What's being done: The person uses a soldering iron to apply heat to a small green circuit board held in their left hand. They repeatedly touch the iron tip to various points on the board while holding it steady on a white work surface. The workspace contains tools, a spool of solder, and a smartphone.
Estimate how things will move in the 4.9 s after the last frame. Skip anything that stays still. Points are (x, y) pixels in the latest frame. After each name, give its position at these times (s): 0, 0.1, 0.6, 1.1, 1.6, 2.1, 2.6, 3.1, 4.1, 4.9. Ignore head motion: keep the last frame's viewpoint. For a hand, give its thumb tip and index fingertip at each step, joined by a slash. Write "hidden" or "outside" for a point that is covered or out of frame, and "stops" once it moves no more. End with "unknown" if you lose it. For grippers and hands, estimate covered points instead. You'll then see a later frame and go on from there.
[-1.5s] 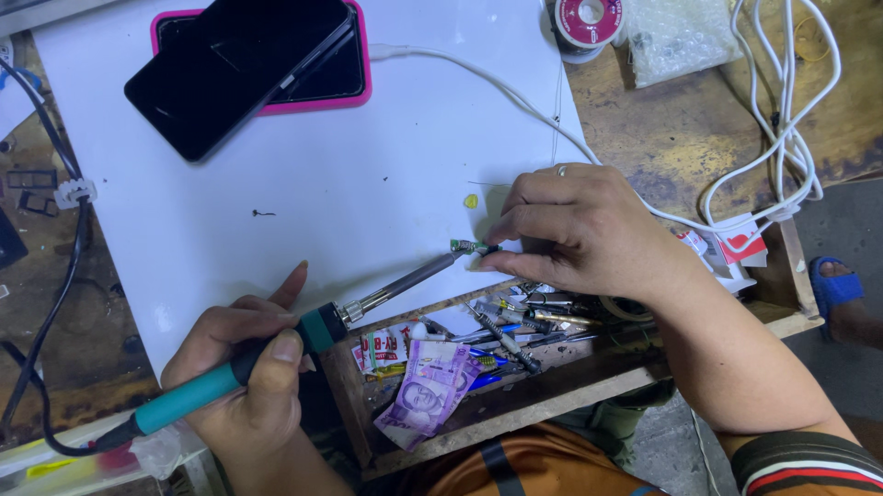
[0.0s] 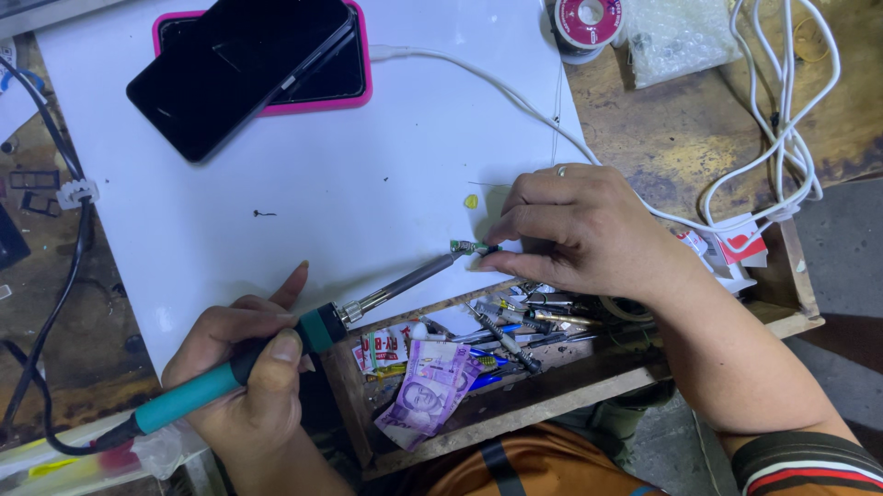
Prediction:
teal-handled soldering iron: (295, 339) (295, 338) (295, 339) (295, 339) (297, 339) (320, 335) (317, 331) (318, 324) stops
small green circuit board: (470, 247) (469, 246) (469, 246) (470, 247) (470, 247) (484, 253) (491, 249) (491, 243) stops
left hand: (282, 335)/(286, 334) (282, 335)/(286, 331) (280, 335)/(286, 333) (282, 332)/(285, 332) (283, 332)/(285, 332) (301, 326)/(296, 326) (295, 317)/(294, 325) (300, 310)/(297, 319) stops
right hand: (488, 265)/(502, 241) (489, 266)/(500, 241) (489, 267)/(501, 240) (490, 266)/(499, 241) (491, 265)/(500, 241) (503, 269)/(512, 245) (510, 278)/(518, 238) (515, 272)/(513, 233) stops

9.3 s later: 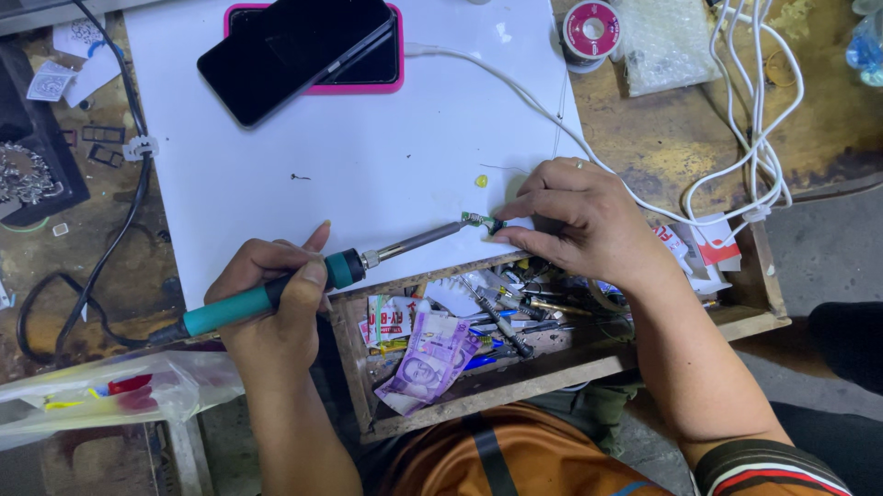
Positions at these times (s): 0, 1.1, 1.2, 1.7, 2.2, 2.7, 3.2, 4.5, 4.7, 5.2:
teal-handled soldering iron: (327, 274) (320, 275) (319, 274) (322, 273) (322, 272) (323, 275) (319, 276) (347, 260) (325, 274) (322, 274)
left hand: (313, 263)/(307, 262) (304, 262)/(302, 272) (305, 263)/(300, 266) (308, 260)/(301, 264) (308, 260)/(303, 264) (308, 263)/(303, 266) (302, 262)/(298, 267) (334, 250)/(329, 254) (307, 260)/(302, 267) (304, 261)/(303, 263)

